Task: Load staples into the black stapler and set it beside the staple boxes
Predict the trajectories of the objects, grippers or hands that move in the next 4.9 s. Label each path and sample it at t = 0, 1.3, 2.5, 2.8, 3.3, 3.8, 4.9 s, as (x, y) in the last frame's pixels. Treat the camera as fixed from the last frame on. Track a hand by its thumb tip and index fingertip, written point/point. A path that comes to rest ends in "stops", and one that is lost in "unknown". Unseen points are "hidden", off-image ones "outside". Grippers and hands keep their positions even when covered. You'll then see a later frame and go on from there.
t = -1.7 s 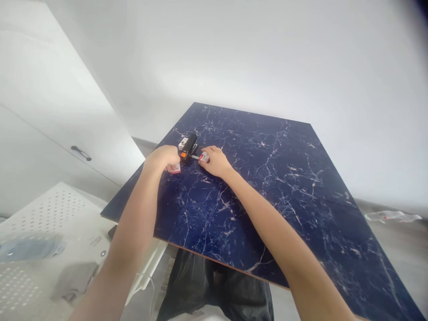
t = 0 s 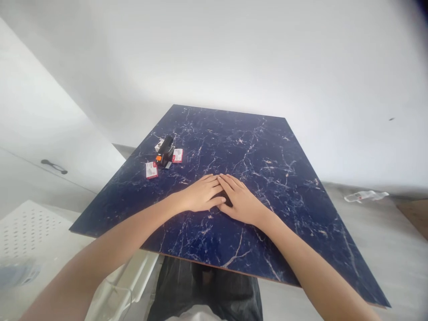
black stapler with orange button: (165, 150) (165, 150) (165, 150) (176, 153) (215, 186) (211, 187) (215, 184)
red and white staple box: (178, 155) (178, 155) (178, 155) (186, 161) (217, 200) stops
red and white staple box: (152, 169) (152, 169) (152, 169) (152, 169) (152, 169) hidden (200, 177)
white staple box with stapler picture: (159, 144) (159, 144) hidden hidden (217, 175) stops
silver strip of staples: (169, 165) (169, 165) (169, 165) (174, 169) (201, 200) stops
left hand: (224, 200)/(229, 189) (222, 199)/(227, 191) (171, 147)/(170, 140) (179, 154)/(182, 144) (216, 177)/(220, 169) (181, 166)/(184, 161) (206, 187)/(214, 179)
right hand: (220, 203)/(216, 178) (215, 205)/(215, 178) (217, 199)/(217, 172) (218, 198)/(214, 179) (227, 188)/(223, 179) (229, 188)/(225, 180) (232, 191)/(227, 178)

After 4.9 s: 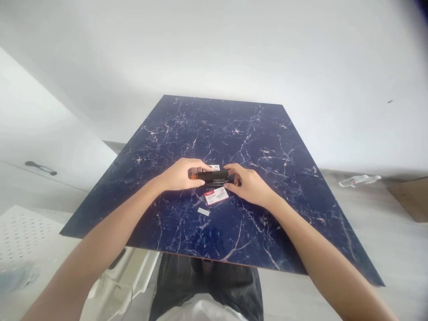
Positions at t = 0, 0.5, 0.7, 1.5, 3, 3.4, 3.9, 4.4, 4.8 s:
black stapler with orange button: (211, 177) (210, 178) (211, 178) (210, 178) (217, 171) stops
red and white staple box: (216, 195) (216, 195) (216, 195) (216, 195) (216, 198) (216, 207) (223, 215) (219, 217) (187, 188)
red and white staple box: (195, 171) hidden hidden hidden hidden (197, 166) (214, 202) (197, 192) (186, 186)
silver strip of staples: (203, 211) (203, 211) (200, 217) (230, 180) hidden hidden hidden hidden hidden
left hand: (203, 181)/(211, 172) (204, 182)/(210, 173) (204, 182)/(210, 173) (204, 181)/(211, 172) (217, 181)/(220, 163) (202, 170)/(207, 162) (218, 214)/(213, 196) (212, 220)/(213, 206) (185, 192)/(188, 184)
right hand: (229, 184)/(224, 171) (234, 189)/(230, 193) (199, 221)/(204, 219) (233, 180)/(233, 180) (225, 202)/(226, 200) (215, 212)/(223, 206) (242, 188)/(224, 167) (237, 190)/(222, 168) (227, 186)/(221, 167)

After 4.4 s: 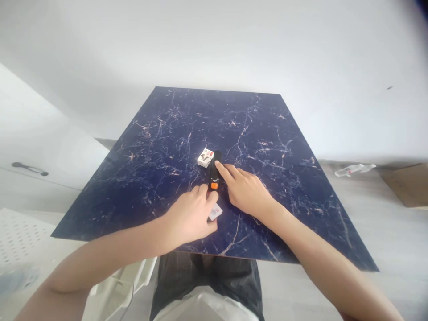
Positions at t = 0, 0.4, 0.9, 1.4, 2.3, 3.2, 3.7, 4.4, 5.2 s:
black stapler with orange button: (215, 170) (212, 168) (217, 168) (217, 170) (218, 171) (217, 170) (235, 161) (317, 143) (319, 149)
red and white staple box: (215, 212) (182, 185) (206, 185) (205, 183) (205, 183) (206, 180) (224, 172) (300, 152) (302, 159)
red and white staple box: (192, 188) (180, 182) (206, 183) (205, 182) (205, 179) (206, 178) (224, 169) (303, 149) (303, 155)
white staple box with stapler picture: (205, 158) (205, 158) (205, 158) (205, 158) (205, 157) (206, 160) (223, 157) (300, 142) (297, 143)
left hand: (209, 216)/(210, 202) (179, 189)/(183, 181) (206, 194)/(209, 181) (206, 191)/(209, 178) (203, 169)/(205, 161) (202, 194)/(211, 162) (223, 183)/(228, 147) (305, 168)/(302, 131) (223, 169)/(227, 157)
right hand: (234, 184)/(217, 163) (223, 180)/(217, 161) (219, 187)/(217, 161) (222, 191)/(215, 163) (223, 190)/(214, 164) (218, 191)/(214, 163) (235, 174)/(233, 155) (308, 151)/(319, 141) (224, 181)/(222, 156)

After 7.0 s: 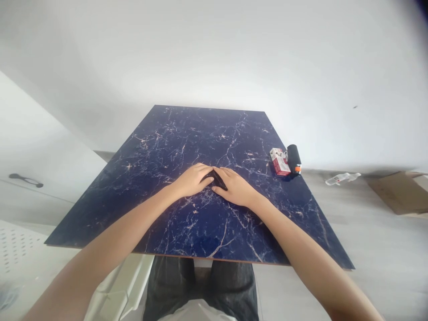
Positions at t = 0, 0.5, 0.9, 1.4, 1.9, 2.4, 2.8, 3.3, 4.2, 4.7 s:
black stapler with orange button: (294, 159) (291, 149) (282, 153) (187, 152) (155, 159) (157, 157) (159, 155) (155, 153) (143, 155) (143, 155)
red and white staple box: (281, 168) (273, 166) (268, 165) (177, 166) hidden hidden hidden hidden hidden hidden
red and white staple box: (282, 164) (276, 163) (269, 162) (177, 163) (143, 164) hidden hidden hidden (131, 164) (133, 162)
white staple box with stapler picture: (276, 154) (275, 153) (266, 152) (178, 151) (150, 152) (149, 153) hidden hidden (139, 147) (139, 147)
left hand: (213, 178)/(217, 170) (213, 177)/(216, 165) (212, 175)/(215, 165) (171, 150)/(173, 142) (145, 164)/(148, 143) (159, 163)/(156, 143) (157, 158)/(166, 147) (152, 157)/(160, 145) (129, 147)/(140, 141) (136, 170)/(136, 157)
right hand: (215, 188)/(212, 168) (278, 149)/(294, 137) (274, 158)/(282, 153) (182, 160)/(190, 146) (169, 149)/(166, 147) (170, 148)/(165, 146) (174, 150)/(166, 152) (171, 142)/(168, 143) (166, 150)/(158, 138) (165, 154)/(157, 145)

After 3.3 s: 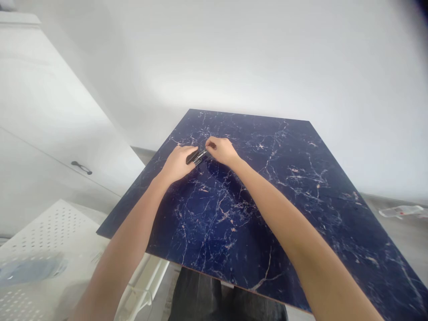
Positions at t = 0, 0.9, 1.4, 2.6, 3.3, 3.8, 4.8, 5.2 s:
black stapler with orange button: (195, 158) (184, 159) (184, 159) (184, 159) (184, 159) (184, 159) (182, 158) (194, 161)
red and white staple box: hidden hidden hidden hidden (200, 165) (200, 165) (197, 166) (208, 170)
white staple box with stapler picture: hidden (180, 151) (180, 151) (180, 151) (180, 151) (180, 151) (179, 147) (198, 159)
left hand: (192, 161)/(199, 149) (173, 150)/(182, 145) (175, 172)/(175, 159) (214, 171)/(218, 164) (239, 216)/(244, 193) (239, 216)/(244, 193) (178, 147)/(181, 143) (201, 164)/(198, 152)
right hand: (210, 147)/(206, 148) (202, 154)/(196, 141) (202, 159)/(194, 149) (271, 191)/(265, 183) (243, 218)/(239, 194) (243, 218)/(239, 194) (245, 219)/(239, 197) (245, 219)/(239, 198)

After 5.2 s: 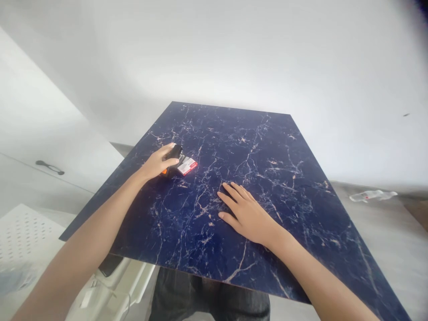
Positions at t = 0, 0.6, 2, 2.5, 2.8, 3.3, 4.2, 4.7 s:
black stapler with orange button: (173, 157) (205, 192) (213, 185) (216, 186) (216, 186) (216, 186) (223, 181) (226, 182)
red and white staple box: (187, 166) (224, 204) (226, 212) (226, 212) (226, 212) (226, 212) (226, 212) (220, 219)
white staple box with stapler picture: (175, 154) (212, 177) (213, 173) stops
left hand: (179, 160)/(177, 147) (199, 209)/(214, 179) (207, 188)/(213, 178) (208, 188)/(215, 179) (208, 188)/(216, 179) (201, 190)/(209, 176) (219, 195)/(220, 174) (214, 203)/(218, 190)
right hand: (222, 214)/(218, 192) (235, 197)/(223, 195) (250, 193)/(246, 195) (246, 193)/(240, 195) (246, 193)/(240, 196) (250, 194)/(252, 198) (229, 205)/(235, 199) (232, 222)/(230, 225)

